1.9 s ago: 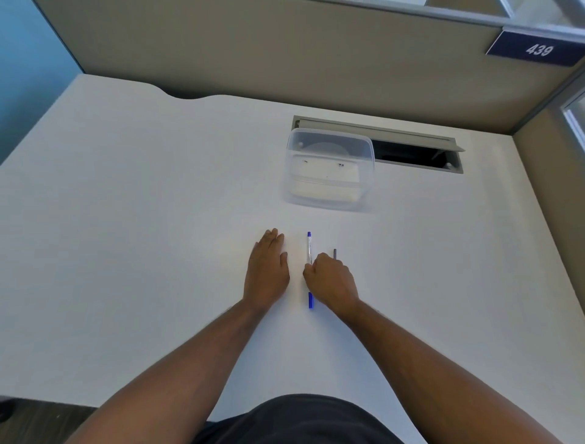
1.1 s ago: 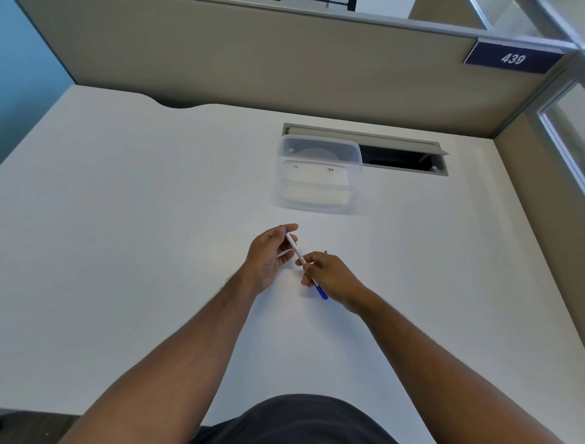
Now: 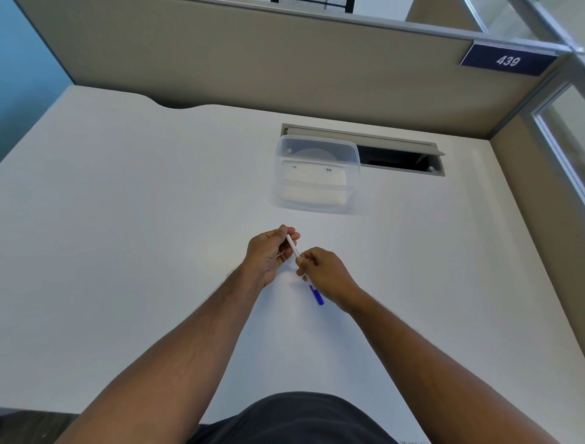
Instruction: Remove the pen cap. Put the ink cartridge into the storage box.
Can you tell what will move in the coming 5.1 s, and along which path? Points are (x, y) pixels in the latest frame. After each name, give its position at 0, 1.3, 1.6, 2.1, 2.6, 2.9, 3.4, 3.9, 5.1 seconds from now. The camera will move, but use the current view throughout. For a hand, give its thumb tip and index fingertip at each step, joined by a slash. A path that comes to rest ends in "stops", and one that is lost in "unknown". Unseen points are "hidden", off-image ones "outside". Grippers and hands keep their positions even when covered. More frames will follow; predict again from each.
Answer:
white pen barrel with blue cap: (303, 267) (312, 263) (318, 269) (319, 242) (315, 244) (323, 239) (333, 228) (317, 233) (287, 267)
small blue pen end cap: hidden (284, 245) (282, 250) (278, 256) stops
left hand: (285, 229)/(293, 232) (284, 230)/(288, 242) (281, 246)/(284, 254) (261, 253)/(269, 254) (259, 259)/(273, 237) stops
right hand: (300, 257)/(300, 265) (312, 259)/(308, 258) (319, 258)/(309, 257) (321, 250)/(314, 251) (317, 252)/(309, 252) (324, 245)/(318, 245) (326, 238)/(320, 234) (310, 241)/(311, 245) (305, 260)/(313, 265)

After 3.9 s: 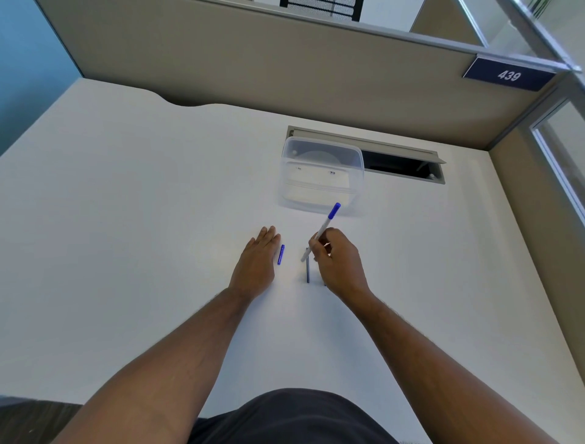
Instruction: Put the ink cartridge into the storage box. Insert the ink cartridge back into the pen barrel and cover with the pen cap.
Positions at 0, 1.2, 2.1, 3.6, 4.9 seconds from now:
white pen barrel with blue cap: (321, 233) (289, 265) (289, 265) (289, 265) (296, 240)
thin dark ink cartridge: (308, 267) (307, 256) (324, 170) (312, 188) (309, 200)
right hand: (314, 240)/(315, 244) (307, 259)/(315, 264) (335, 174)/(329, 174) (329, 189)/(321, 188) (306, 242)/(303, 240)

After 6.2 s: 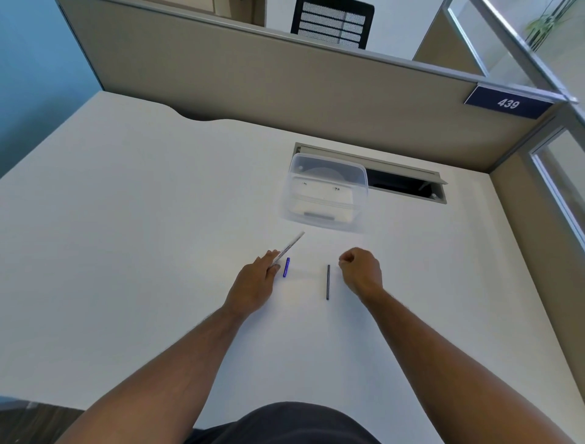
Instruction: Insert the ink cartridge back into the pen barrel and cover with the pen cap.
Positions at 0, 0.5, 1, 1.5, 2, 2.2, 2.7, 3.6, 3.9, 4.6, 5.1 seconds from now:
white pen barrel with blue cap: (282, 254) (279, 253) (278, 253) (279, 253) (269, 248) (268, 250) (270, 250) (272, 249) (273, 249) (274, 250) (275, 254)
small blue pen end cap: (286, 267) (286, 267) (286, 267) (286, 267) (286, 267) (286, 267) (299, 259) (301, 220) (301, 222) hidden hidden
thin dark ink cartridge: (328, 282) (317, 273) (321, 215) (311, 219) hidden hidden hidden hidden hidden hidden hidden
left hand: (275, 265)/(274, 252) (274, 263)/(274, 256) (272, 263)/(272, 252) (271, 262)/(273, 252) (263, 257)/(261, 245) (263, 258)/(261, 245) (263, 260)/(262, 245) (264, 260)/(264, 245) stops
right hand: (346, 264)/(340, 265) (325, 280)/(325, 282) (321, 218)/(323, 212) (309, 223)/(317, 213) (301, 245)/(295, 239) (288, 261)/(290, 256) (307, 264)/(300, 258) (306, 222)/(302, 217) (302, 226)/(298, 220) (299, 229)/(295, 232) (296, 234)/(297, 243)

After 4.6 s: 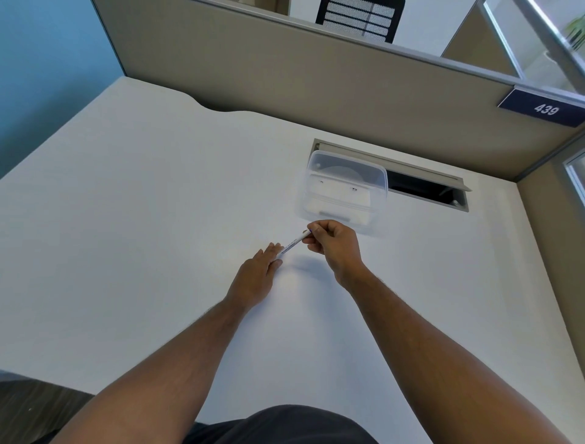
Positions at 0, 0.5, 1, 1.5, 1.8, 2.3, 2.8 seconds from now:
white pen barrel with blue cap: (287, 249) (288, 252) (287, 249) (289, 251) (290, 252) (326, 267) (329, 290)
small blue pen end cap: hidden hidden hidden hidden (317, 232) (341, 236) (332, 255)
left hand: (278, 259)/(279, 243) (278, 261)/(278, 246) (278, 259)/(277, 245) (279, 261)/(278, 248) (281, 261)/(278, 247) (286, 262)/(283, 247) (287, 275)/(283, 249)
right hand: (315, 229)/(310, 232) (311, 234)/(311, 243) (313, 232)/(308, 233) (318, 234)/(311, 242) (311, 238)/(309, 237) (334, 250)/(330, 259) (331, 271)/(335, 276)

